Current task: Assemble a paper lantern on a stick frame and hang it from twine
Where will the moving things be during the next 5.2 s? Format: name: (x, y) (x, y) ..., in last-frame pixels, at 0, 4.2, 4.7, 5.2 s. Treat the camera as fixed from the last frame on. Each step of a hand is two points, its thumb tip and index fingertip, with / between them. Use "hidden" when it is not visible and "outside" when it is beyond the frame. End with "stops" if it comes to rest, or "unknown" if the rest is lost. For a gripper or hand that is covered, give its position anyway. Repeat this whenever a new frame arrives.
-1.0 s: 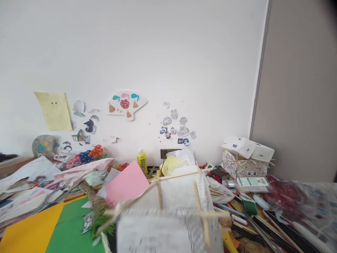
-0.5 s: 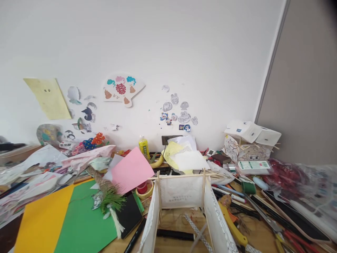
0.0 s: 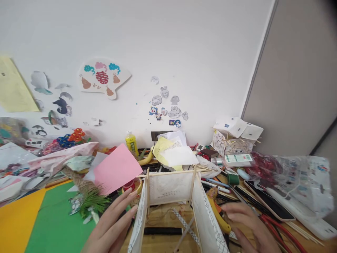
wooden stick: hidden (261, 207) (260, 194) (193, 187)
right hand: (231, 229)/(219, 224) (269, 216)/(279, 229) (274, 209)/(269, 222) (228, 192)/(225, 197)

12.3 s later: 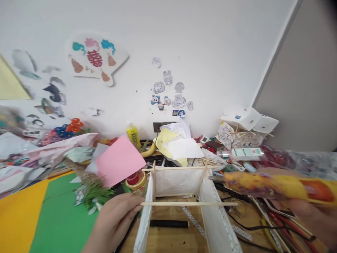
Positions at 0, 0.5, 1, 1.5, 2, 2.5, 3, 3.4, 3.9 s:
wooden stick: (189, 204) (185, 207) (181, 208) (183, 208) (183, 209) (184, 206) (186, 204) (187, 205) (181, 206)
yellow hot glue gun: (276, 187) (182, 177) (174, 179) (176, 179) (186, 169) (286, 156) (230, 199) (229, 207) (229, 207)
left hand: (139, 205)/(143, 204) (133, 212)/(137, 206) (133, 211)/(135, 210) (132, 210)/(135, 212) (133, 212)/(135, 219) unknown
right hand: (272, 202)/(248, 185) (176, 186)/(185, 193) (166, 186)/(176, 187) (169, 186)/(177, 184) (180, 174)/(193, 184) (266, 164)/(267, 159) (239, 209)/(231, 198) (230, 201)/(224, 194) (223, 200)/(222, 207)

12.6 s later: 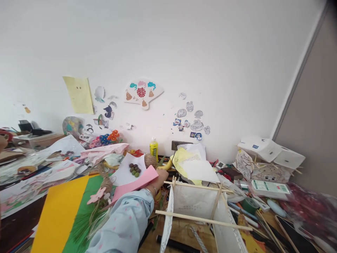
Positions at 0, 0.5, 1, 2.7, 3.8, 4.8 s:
white ribbon with string loop: hidden hidden (200, 152) (204, 190) (198, 197) (203, 196)

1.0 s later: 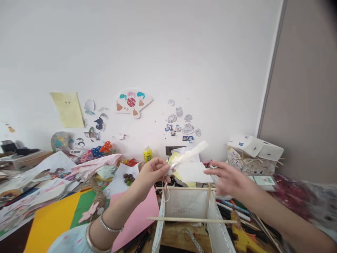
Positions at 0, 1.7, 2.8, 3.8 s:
white ribbon with string loop: (185, 156) (193, 192) (189, 199) (194, 198)
left hand: (173, 165)/(166, 168) (180, 230)/(180, 242) (183, 248)/outside unknown
right hand: (217, 178)/(210, 164) (194, 184)/(190, 181) (193, 189)/(187, 189) (194, 190)/(187, 193)

